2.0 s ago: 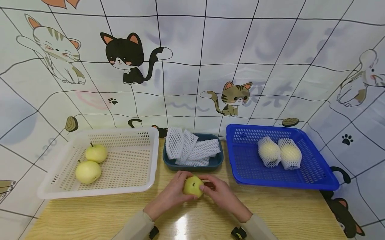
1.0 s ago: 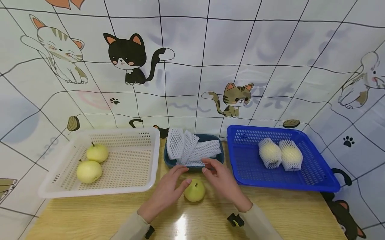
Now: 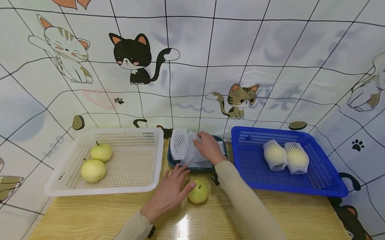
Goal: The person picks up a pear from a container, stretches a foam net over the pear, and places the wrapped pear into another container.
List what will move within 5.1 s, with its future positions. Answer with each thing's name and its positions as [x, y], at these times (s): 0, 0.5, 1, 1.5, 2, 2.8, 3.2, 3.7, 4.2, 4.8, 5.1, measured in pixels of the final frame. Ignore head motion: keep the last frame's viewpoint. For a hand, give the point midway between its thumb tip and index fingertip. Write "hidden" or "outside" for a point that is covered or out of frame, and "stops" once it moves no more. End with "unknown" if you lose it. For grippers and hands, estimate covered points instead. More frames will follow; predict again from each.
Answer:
white foam net: [192, 147] [197, 146] [204, 144] [207, 148] [205, 154] [207, 163] [202, 174] [208, 180] [207, 183] [200, 186] [199, 185]
left hand: [194, 177] [194, 177] [195, 176] [192, 165] [192, 161] [193, 162] [197, 164] [201, 165] [199, 165] [200, 167] [199, 169]
right hand: [198, 138] [206, 135] [218, 135] [221, 142] [221, 151] [223, 161] [230, 151] [209, 161] [204, 162] [204, 166] [211, 170]

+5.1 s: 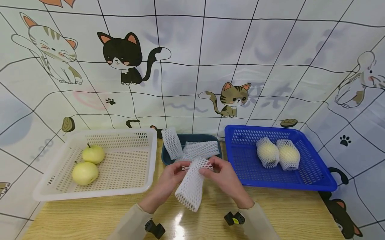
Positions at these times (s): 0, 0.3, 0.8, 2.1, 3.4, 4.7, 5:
left hand: [193, 168] [195, 173] [193, 174] [186, 180] [184, 182] stops
right hand: [205, 169] [207, 169] [206, 171] [204, 181] stops

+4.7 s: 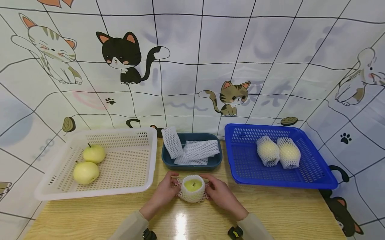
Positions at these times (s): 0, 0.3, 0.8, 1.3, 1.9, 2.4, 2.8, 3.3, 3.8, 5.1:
yellow pear: [193, 189] [193, 189] [193, 189] [193, 189] [192, 188] [193, 187] [193, 188] [192, 182] [190, 177] [191, 177]
white foam net: [192, 189] [193, 189] [193, 190] [192, 190] [192, 189] [193, 188] [193, 188] [192, 182] [189, 176] [191, 177]
left hand: [182, 182] [182, 182] [182, 183] [182, 185] [190, 186] [196, 188] [196, 189] [192, 174] [187, 167] [192, 170]
right hand: [203, 181] [204, 182] [205, 184] [207, 184] [202, 186] [198, 189] [197, 189] [204, 180] [206, 182] [204, 190]

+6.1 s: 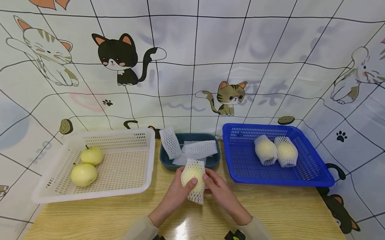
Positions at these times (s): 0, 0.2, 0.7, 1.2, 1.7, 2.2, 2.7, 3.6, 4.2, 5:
yellow pear: [193, 179] [194, 178] [197, 177] [201, 178] [216, 176] [245, 169] [262, 154] [257, 139] [250, 146] [244, 148]
white foam net: [194, 180] [194, 179] [197, 178] [201, 179] [216, 177] [245, 170] [262, 156] [257, 141] [250, 147] [244, 150]
left hand: [196, 172] [196, 171] [198, 172] [194, 171] [199, 168] [222, 179] unknown
right hand: [204, 171] [205, 171] [207, 169] [208, 169] [225, 166] [254, 158] [273, 144] [258, 133] [250, 140] [243, 148]

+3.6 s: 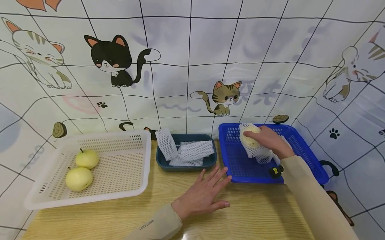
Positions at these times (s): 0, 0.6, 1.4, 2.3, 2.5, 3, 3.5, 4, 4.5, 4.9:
yellow pear: [252, 139] [245, 145] [240, 148] stops
white foam net: [252, 141] [245, 147] [240, 149] stops
right hand: [253, 132] [246, 139] [240, 148] [246, 135] [246, 137] [245, 148] [232, 161] [202, 175] [168, 194] [152, 199]

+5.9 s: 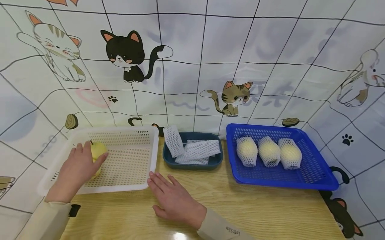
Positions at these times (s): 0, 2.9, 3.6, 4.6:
yellow pear: [91, 171] [89, 173] [90, 167] [122, 155]
left hand: [98, 150] [99, 165] [98, 158] [128, 150]

